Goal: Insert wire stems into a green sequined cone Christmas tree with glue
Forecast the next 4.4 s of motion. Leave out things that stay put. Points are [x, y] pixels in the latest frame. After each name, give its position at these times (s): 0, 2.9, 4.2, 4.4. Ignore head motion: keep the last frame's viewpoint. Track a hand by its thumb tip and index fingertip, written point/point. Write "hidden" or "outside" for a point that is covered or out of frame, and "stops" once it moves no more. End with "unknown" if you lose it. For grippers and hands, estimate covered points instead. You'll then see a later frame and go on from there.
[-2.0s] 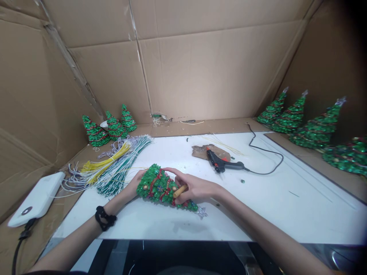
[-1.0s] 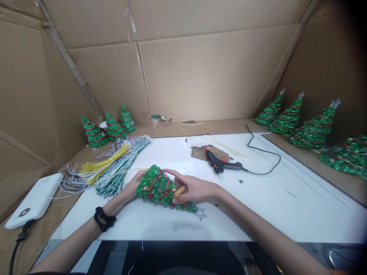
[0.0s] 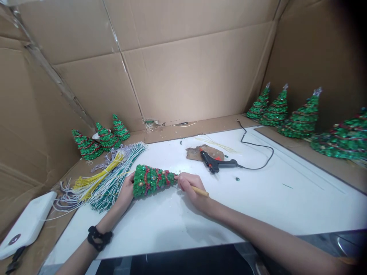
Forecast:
green sequined cone Christmas tree: [151, 180] [149, 188] [152, 185] [152, 186]
wooden-handled awl: [195, 189] [191, 162] [187, 162] [187, 161]
left hand: [149, 180]/[149, 174] [136, 185]/[150, 175] [149, 180]/[161, 173] [149, 180]/[161, 171]
right hand: [181, 177]/[186, 192] [178, 164]/[181, 173] [174, 163]/[181, 171] [175, 163]/[181, 171]

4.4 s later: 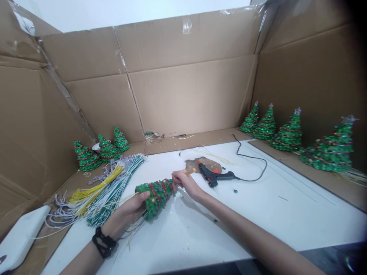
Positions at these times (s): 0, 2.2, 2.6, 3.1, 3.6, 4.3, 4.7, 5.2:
green sequined cone Christmas tree: [156, 196] [164, 175] stops
wooden-handled awl: [188, 173] [201, 148] [203, 144] [207, 131] [197, 125] [219, 122] [225, 126] [222, 127]
pale yellow wire stem: hidden hidden hidden [204, 134] [187, 144] [195, 155] [190, 163] [180, 171]
right hand: [175, 175]/[182, 183] [200, 147]/[203, 146] [202, 145]/[204, 142] [202, 131]/[202, 132] [176, 126]/[174, 134] [186, 119]/[184, 119] [189, 118]/[183, 114] [191, 119]/[183, 118]

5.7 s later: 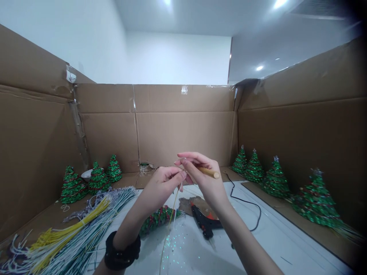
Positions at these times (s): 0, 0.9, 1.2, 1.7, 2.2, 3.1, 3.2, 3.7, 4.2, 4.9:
green sequined cone Christmas tree: [158, 218] [158, 218] [158, 218] [158, 218] [158, 218] [158, 218] [158, 218] [158, 218] [147, 219] [145, 221]
wooden-handled awl: [206, 171] [213, 165] [215, 162] [245, 161] [241, 159] [175, 183] [174, 184] [159, 200] [155, 207] [150, 216]
pale yellow wire stem: [174, 206] [172, 185] [173, 179] [200, 161] [198, 163] [168, 182] [168, 183] hidden hidden hidden
left hand: [187, 171]/[181, 191] [180, 177]/[185, 187] [178, 175]/[182, 182] [172, 175]/[173, 180] [174, 184]/[173, 190] [170, 182]/[169, 193] [169, 184]/[168, 194] [151, 202]/[149, 215] [143, 210]/[141, 220] [145, 215]/[147, 220]
right hand: [182, 161]/[178, 158] [192, 154]/[188, 151] [194, 152]/[194, 147] [222, 146]/[230, 150] [221, 144]/[229, 150] [173, 181]/[165, 182] [174, 185]/[167, 185] [162, 202]/[157, 207] [156, 210]/[154, 215] [157, 212]/[152, 213]

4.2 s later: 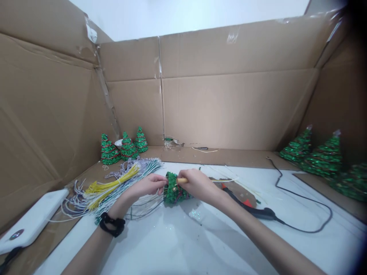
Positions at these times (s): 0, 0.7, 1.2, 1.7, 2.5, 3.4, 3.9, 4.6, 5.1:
wooden-handled awl: [182, 180] [177, 188] [176, 186] [175, 189] [174, 187] [185, 182] [179, 184] [178, 187] [183, 184]
left hand: [170, 182]/[168, 189] [173, 187]/[174, 191] [172, 188]/[169, 192] [169, 184]/[166, 191] [170, 185]/[166, 190] [172, 188]/[173, 189] [171, 187]/[172, 191] [171, 189]/[173, 192] [169, 189]/[169, 196]
right hand: [184, 183]/[182, 187] [184, 186]/[179, 185] [181, 183]/[177, 186] [180, 185]/[177, 185] [181, 185]/[177, 185] [194, 181]/[190, 186] [188, 181]/[183, 184] [190, 184]/[183, 184] [199, 181]/[191, 179]

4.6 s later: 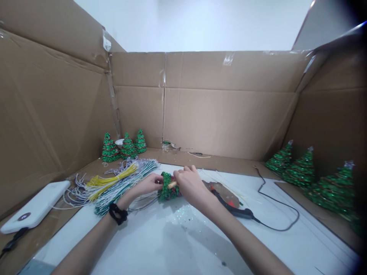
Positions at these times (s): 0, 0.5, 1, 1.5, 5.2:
green sequined cone Christmas tree: [170, 188] [171, 187] [169, 189] [172, 189] [178, 185]
left hand: [166, 187]/[167, 190] [164, 186]/[163, 193] [164, 186]/[161, 192] [172, 183]/[169, 190] [178, 184]/[173, 189]
right hand: [183, 183]/[177, 182] [191, 180]/[184, 178] [182, 183]/[177, 181] [180, 175]/[177, 174] unknown

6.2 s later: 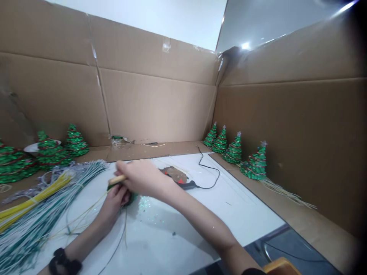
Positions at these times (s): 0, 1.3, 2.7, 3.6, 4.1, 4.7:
green sequined cone Christmas tree: [127, 194] [125, 188] [126, 190] [126, 187] [126, 186] [131, 188]
wooden-handled awl: [118, 180] [128, 169] [129, 176] [161, 167] [181, 186] hidden
black hot glue gun: [185, 185] [185, 185] [185, 185] [185, 185] [173, 188] [173, 172]
right hand: [123, 180]/[123, 177] [124, 175]/[131, 175] [130, 182]/[132, 179] [147, 165]/[144, 168] [185, 188]/[178, 189] [174, 182]/[171, 179]

